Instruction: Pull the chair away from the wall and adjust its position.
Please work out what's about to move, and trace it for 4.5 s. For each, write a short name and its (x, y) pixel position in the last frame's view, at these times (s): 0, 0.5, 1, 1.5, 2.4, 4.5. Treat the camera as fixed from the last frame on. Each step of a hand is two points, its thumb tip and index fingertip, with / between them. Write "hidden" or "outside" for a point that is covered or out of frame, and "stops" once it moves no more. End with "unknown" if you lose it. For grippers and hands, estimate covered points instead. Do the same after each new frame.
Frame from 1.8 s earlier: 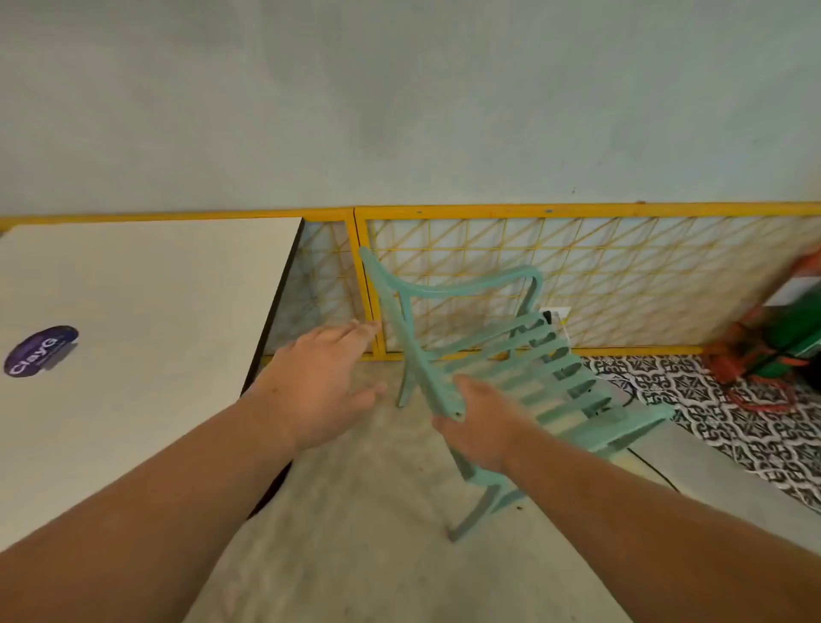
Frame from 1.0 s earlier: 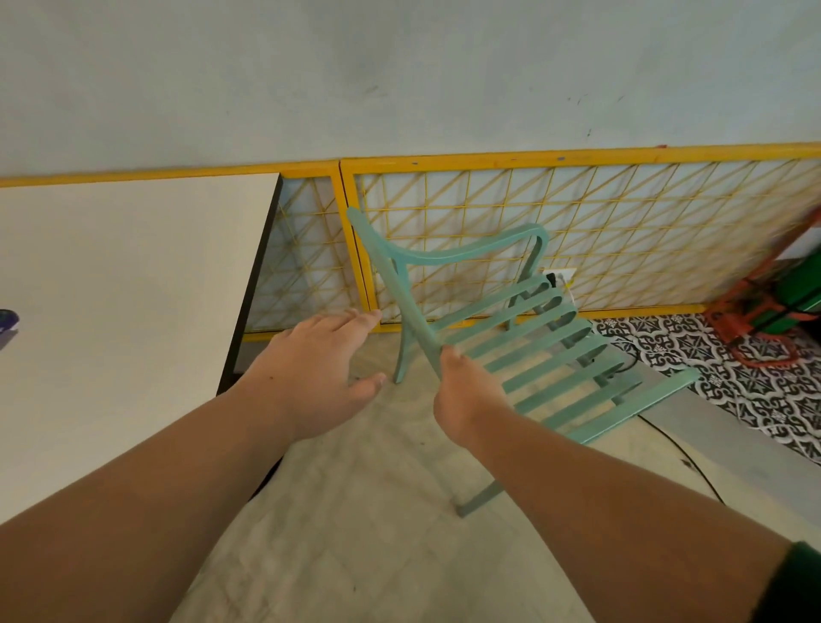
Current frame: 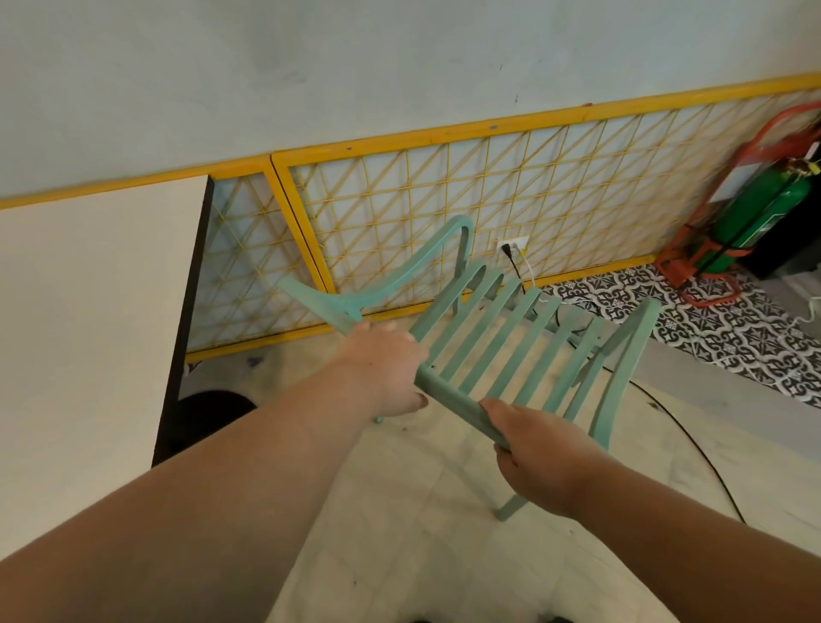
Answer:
mint green slatted armchair: (485, 353) (493, 364) (505, 384) (525, 375) (528, 373) (509, 384)
left hand: (427, 400)/(412, 373) (418, 381)/(416, 382) (445, 412)/(444, 414) (508, 425)/(509, 420) (486, 408)/(398, 431) (575, 459)/(513, 493)
right hand: (493, 435)/(475, 410) (507, 445)/(484, 429) (564, 470)/(553, 466) (639, 453)/(641, 448) (563, 429)/(612, 449) (650, 365)/(679, 362)

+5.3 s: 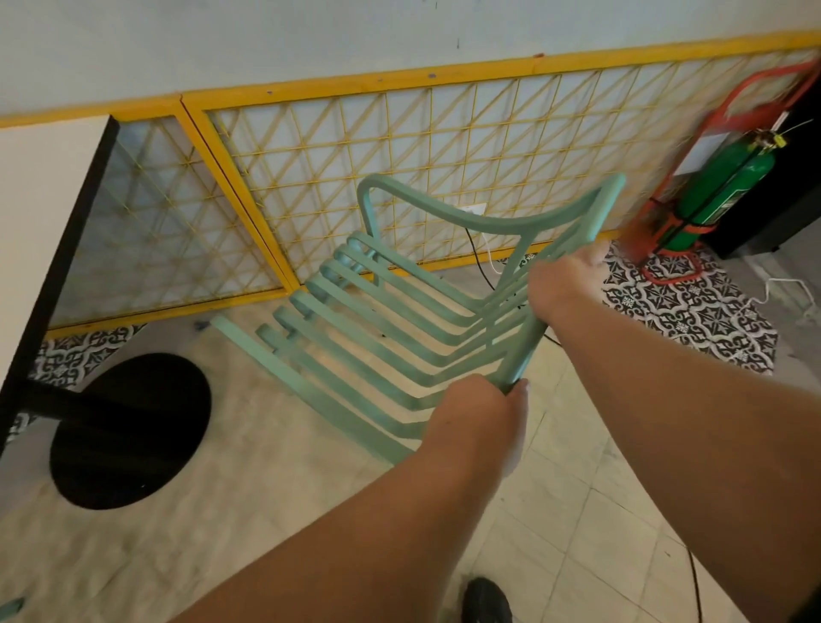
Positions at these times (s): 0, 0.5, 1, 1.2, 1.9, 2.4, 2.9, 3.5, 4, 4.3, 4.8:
mint green slatted armchair: (423, 340) (412, 355) (413, 353) (411, 352) (395, 335) (388, 335) (382, 357) (369, 348) (363, 342) (366, 333) (370, 323)
left hand: (519, 373)/(489, 401) (394, 427)/(370, 377) (352, 414)/(317, 395) (357, 411)/(318, 398) (382, 413)/(333, 407) (333, 413)/(288, 416) (331, 414)/(283, 422) (337, 423)/(287, 443) (343, 414)/(297, 437) (351, 394)/(308, 421) (353, 387)/(307, 406)
right hand: (550, 276)/(599, 247) (504, 346)/(570, 292) (510, 335)/(574, 278) (515, 331)/(574, 273) (507, 279)/(535, 216) (496, 273)/(501, 258) (398, 431)/(431, 425) (408, 420)/(432, 410) (411, 406)/(432, 389) (419, 384)/(443, 367) (384, 353)/(412, 330)

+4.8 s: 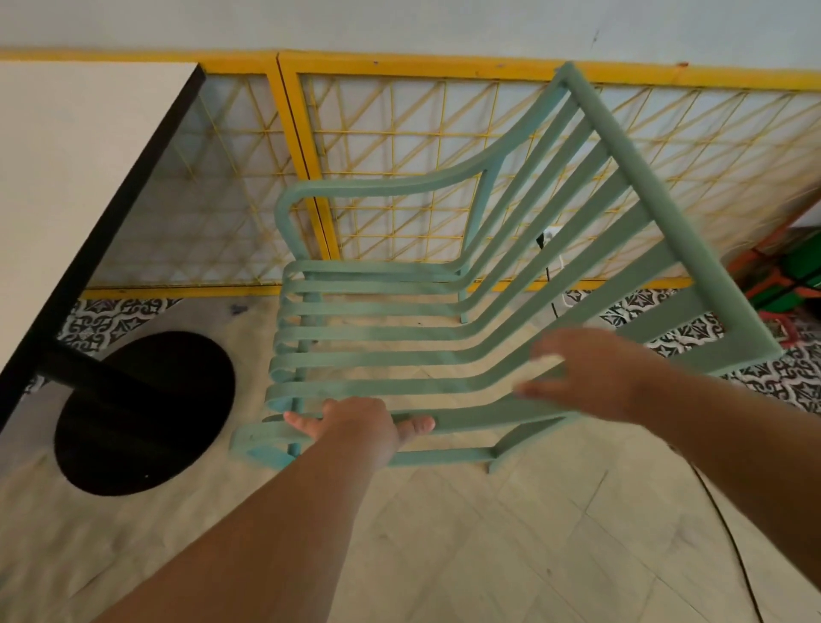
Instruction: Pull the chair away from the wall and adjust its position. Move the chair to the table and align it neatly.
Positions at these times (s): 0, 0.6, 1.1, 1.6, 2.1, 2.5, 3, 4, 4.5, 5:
mint green slatted armchair: (449, 340) (466, 331) (471, 322) (472, 313) (438, 297) stops
left hand: (436, 419)/(366, 430) (460, 414)/(448, 391) (458, 396)/(444, 386) (457, 398)/(424, 340) (192, 390)/(140, 210) unknown
right hand: (508, 388)/(530, 361) (706, 263)/(699, 210) (692, 242)/(684, 198) (688, 243)/(688, 233) (690, 392)/(738, 202) unknown

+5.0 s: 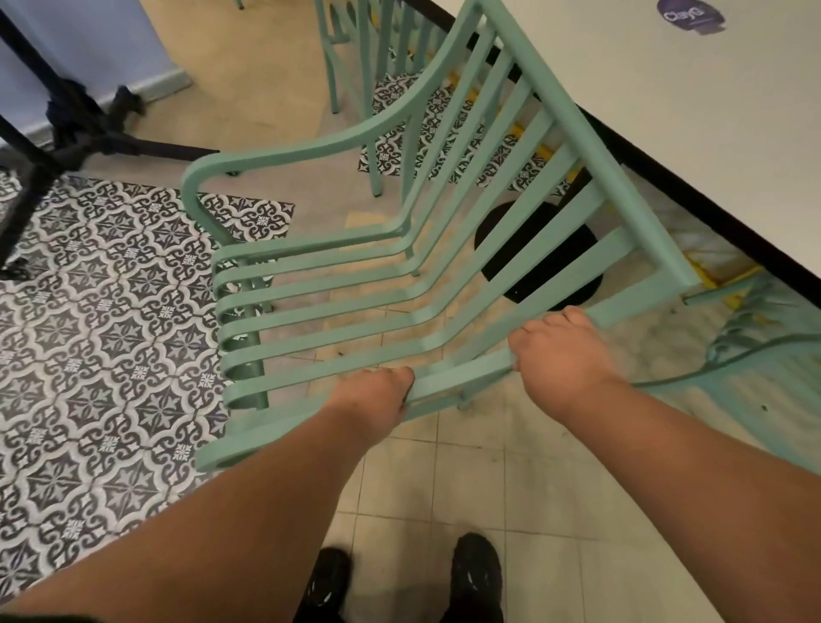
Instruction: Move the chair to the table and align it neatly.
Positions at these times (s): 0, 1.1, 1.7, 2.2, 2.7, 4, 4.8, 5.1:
mint green slatted armchair: (404, 295) (364, 279) (367, 259) (372, 267) (375, 286) (333, 281) (303, 258) (325, 270)
left hand: (405, 397)/(401, 391) (271, 382)/(275, 364) (569, 322)/(522, 224) (508, 352)/(498, 277) (466, 414)/(467, 309) (421, 284)/(397, 294) (337, 317)/(284, 327) (336, 330)/(287, 337)
right hand: (534, 351)/(519, 350) (377, 397)/(381, 381) (497, 146)/(509, 130) (502, 179)/(524, 156) (497, 232)/(541, 195) (470, 242)/(511, 224) (385, 298)/(467, 284) (395, 329)/(481, 314)

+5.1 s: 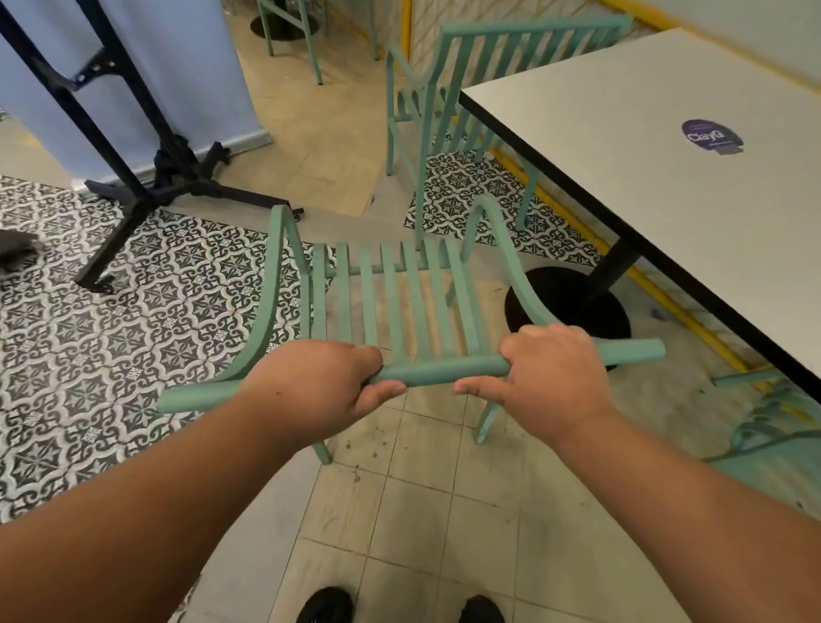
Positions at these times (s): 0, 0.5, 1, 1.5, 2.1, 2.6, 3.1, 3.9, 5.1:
mint green slatted armchair: (398, 331) (422, 348) (421, 344) (417, 345) (406, 338) (400, 326) (392, 327) (378, 327) (470, 395)
left hand: (405, 380)/(363, 380) (376, 347)/(329, 301) (309, 344)/(285, 384) (271, 302)/(247, 335) (252, 260)/(233, 288) (342, 311)/(292, 262) (304, 295)/(286, 250) (275, 269)/(245, 216) (66, 50)/(105, 11)
right hand: (448, 385)/(515, 380) (504, 407)/(535, 338) (556, 398)/(612, 425) (484, 421)/(540, 467) (416, 407)/(466, 459) (380, 392)/(375, 332) (335, 380)/(327, 337) (280, 354)/(289, 324) (231, 129)/(308, 137)

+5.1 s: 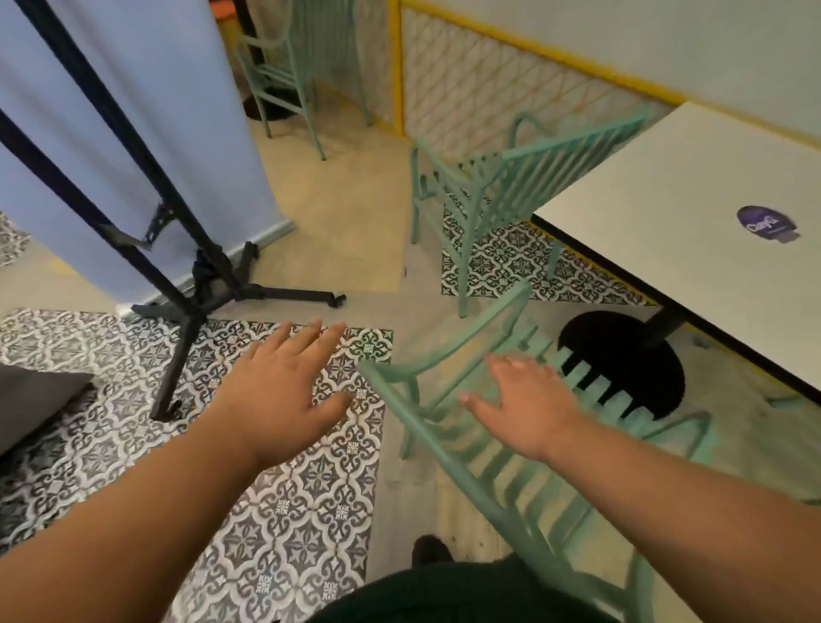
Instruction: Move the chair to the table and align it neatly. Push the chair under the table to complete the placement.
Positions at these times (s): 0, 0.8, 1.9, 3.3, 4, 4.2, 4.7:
mint green slatted armchair: (500, 193) (500, 193) (500, 193) (484, 166) (470, 131) (469, 103) (472, 113)
left hand: (353, 388)/(340, 315) (317, 180)/(332, 141) (429, 115)/(441, 96) (442, 155)/(441, 165) (443, 142)/(449, 134) (451, 123)/(456, 115) (452, 145)/(466, 140)
right hand: (459, 391)/(488, 353) (403, 224)/(447, 221) (463, 130)/(497, 127) (443, 167)/(449, 176) (423, 135)/(437, 133) (454, 107)/(467, 120) (472, 128)/(492, 142)

